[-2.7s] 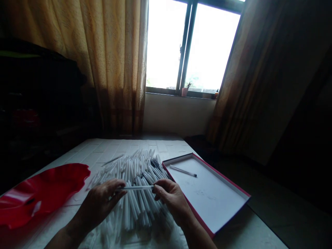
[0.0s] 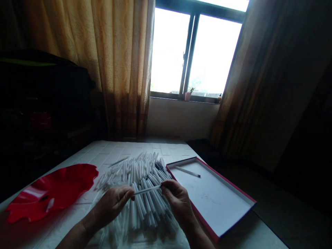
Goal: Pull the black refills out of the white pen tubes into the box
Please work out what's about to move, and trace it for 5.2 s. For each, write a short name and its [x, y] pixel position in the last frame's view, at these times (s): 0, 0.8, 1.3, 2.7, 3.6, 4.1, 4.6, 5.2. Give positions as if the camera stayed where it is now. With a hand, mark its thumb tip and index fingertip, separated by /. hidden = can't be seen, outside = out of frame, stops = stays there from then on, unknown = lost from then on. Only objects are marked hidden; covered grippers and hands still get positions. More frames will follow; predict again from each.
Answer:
white pen tube: [144, 191] [142, 190] [145, 196] [136, 181] [146, 197] [147, 194] [140, 199] [143, 200]
left hand: [134, 190]/[132, 202] [134, 191]/[131, 202] [136, 196]/[130, 208] [129, 186]/[129, 185] [135, 199]/[137, 197] [134, 194]/[128, 207] [127, 193]/[117, 209] [134, 197]/[130, 204]
right hand: [161, 187]/[161, 185] [182, 187]/[180, 188] [180, 191]/[174, 191] [172, 199]/[165, 196] [161, 192]/[161, 207] [163, 189]/[161, 204] [159, 196]/[155, 212] [150, 199]/[151, 219]

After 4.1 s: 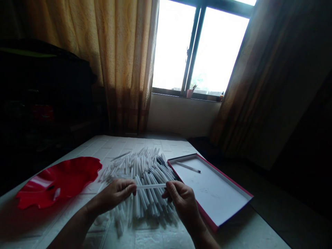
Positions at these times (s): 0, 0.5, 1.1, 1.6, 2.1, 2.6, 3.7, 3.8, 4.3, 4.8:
white pen tube: [150, 186] [144, 190] [146, 191] hidden hidden hidden hidden hidden hidden hidden
white pen tube: [188, 167] [188, 167] [188, 167] [188, 167] [190, 168] [191, 168] [153, 176] stops
left hand: [138, 185]/[131, 198] [132, 184]/[122, 199] [138, 188]/[133, 195] [124, 175]/[125, 178] [125, 178]/[122, 182] [121, 175]/[120, 181] [141, 185]/[140, 184] [141, 185]/[140, 184] [141, 185]/[140, 189] [140, 183]/[139, 184]
right hand: [166, 181]/[164, 195] [162, 187]/[159, 202] [153, 190]/[154, 208] [156, 180]/[156, 185] [178, 166]/[180, 168] [195, 171]/[197, 167] [168, 171]/[163, 180] [166, 172]/[162, 180] [165, 175]/[161, 179] [165, 175]/[161, 180]

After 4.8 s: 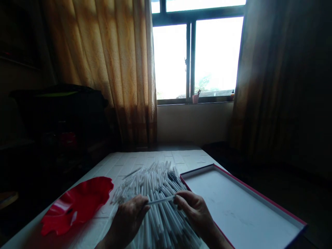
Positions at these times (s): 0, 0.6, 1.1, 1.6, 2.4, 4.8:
white pen tube: [160, 201] [159, 202] [160, 205] [160, 201] [160, 195] [149, 183]
left hand: [149, 206]/[149, 207] [148, 206]/[147, 211] [149, 208]/[148, 206] [153, 203]/[151, 201] [147, 201]/[148, 200] [139, 200]/[137, 195]

